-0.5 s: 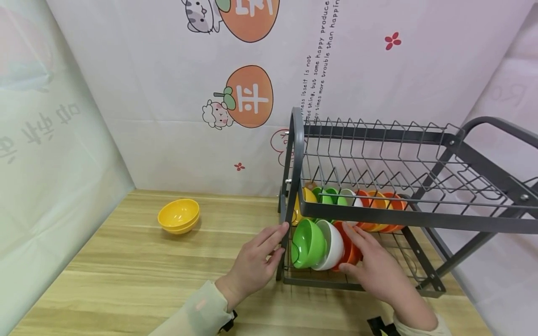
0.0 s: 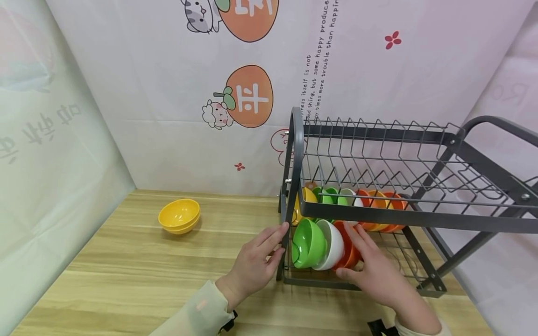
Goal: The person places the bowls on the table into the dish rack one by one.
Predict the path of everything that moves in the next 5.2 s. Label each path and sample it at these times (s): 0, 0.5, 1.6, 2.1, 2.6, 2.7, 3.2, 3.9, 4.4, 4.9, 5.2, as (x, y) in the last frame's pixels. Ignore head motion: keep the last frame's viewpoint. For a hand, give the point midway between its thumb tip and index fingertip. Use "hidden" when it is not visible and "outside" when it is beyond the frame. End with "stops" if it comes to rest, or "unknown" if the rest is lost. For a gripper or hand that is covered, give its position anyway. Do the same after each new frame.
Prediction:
yellow plastic bowl: (179, 214) (179, 214) (179, 214) (179, 214) (182, 213) (182, 213) (183, 214) (180, 216) (184, 211) (196, 211) (209, 217)
left hand: (291, 238) (290, 238) (233, 209) (173, 205) (174, 218) (173, 218) (173, 217) (173, 213) (175, 208) (187, 208) (201, 214)
right hand: (346, 244) (344, 229) (291, 218) stops

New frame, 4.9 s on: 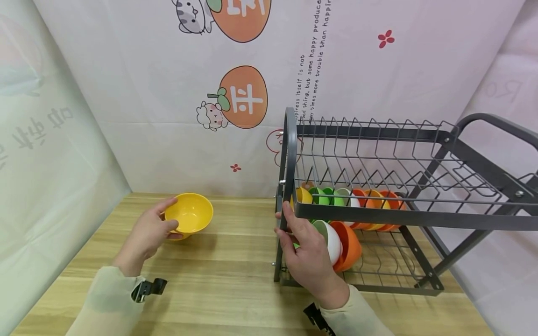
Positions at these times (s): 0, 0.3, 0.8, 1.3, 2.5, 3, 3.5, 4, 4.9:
yellow plastic bowl: (189, 214) (202, 220) (223, 235) (233, 245) (275, 275) (361, 260) (392, 249) (369, 243) (365, 248)
left hand: (182, 211) (196, 216) (217, 230) (228, 239) (254, 245) (283, 245) (287, 243) stops
right hand: (286, 219) (285, 219) (285, 219) (287, 222) (291, 262) (373, 255) (390, 248) (365, 244) (354, 246)

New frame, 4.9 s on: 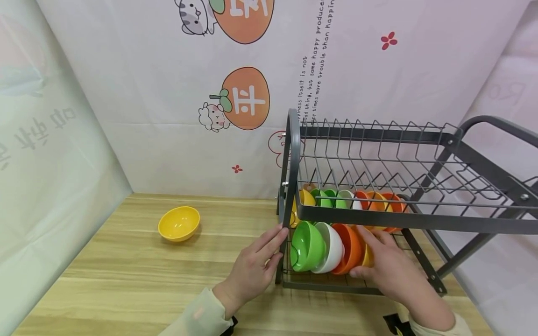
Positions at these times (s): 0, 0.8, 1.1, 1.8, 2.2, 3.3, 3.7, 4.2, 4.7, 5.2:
yellow plastic bowl: (179, 224) (179, 224) (179, 224) (179, 224) (179, 224) (179, 224) (179, 225) (181, 225) (185, 227) (201, 231)
left hand: (288, 242) (288, 242) (288, 242) (272, 236) (261, 229) (169, 215) (173, 224) (177, 226) (181, 228) (197, 231)
right hand: (356, 248) (359, 250) (363, 248) (301, 242) (289, 231) stops

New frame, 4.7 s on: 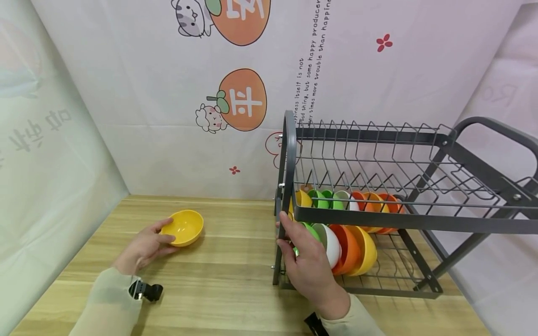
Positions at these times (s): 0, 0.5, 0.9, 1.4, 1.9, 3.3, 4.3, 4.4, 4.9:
yellow plastic bowl: (182, 229) (198, 233) (216, 241) (237, 268) (259, 287) (370, 259) (387, 251) (384, 250) (381, 251)
left hand: (179, 229) (195, 232) (211, 241) (233, 264) (254, 276) (285, 242) stops
right hand: (284, 229) (283, 229) (283, 229) (287, 248) (282, 264) (387, 248) (384, 249) (379, 249) (373, 249)

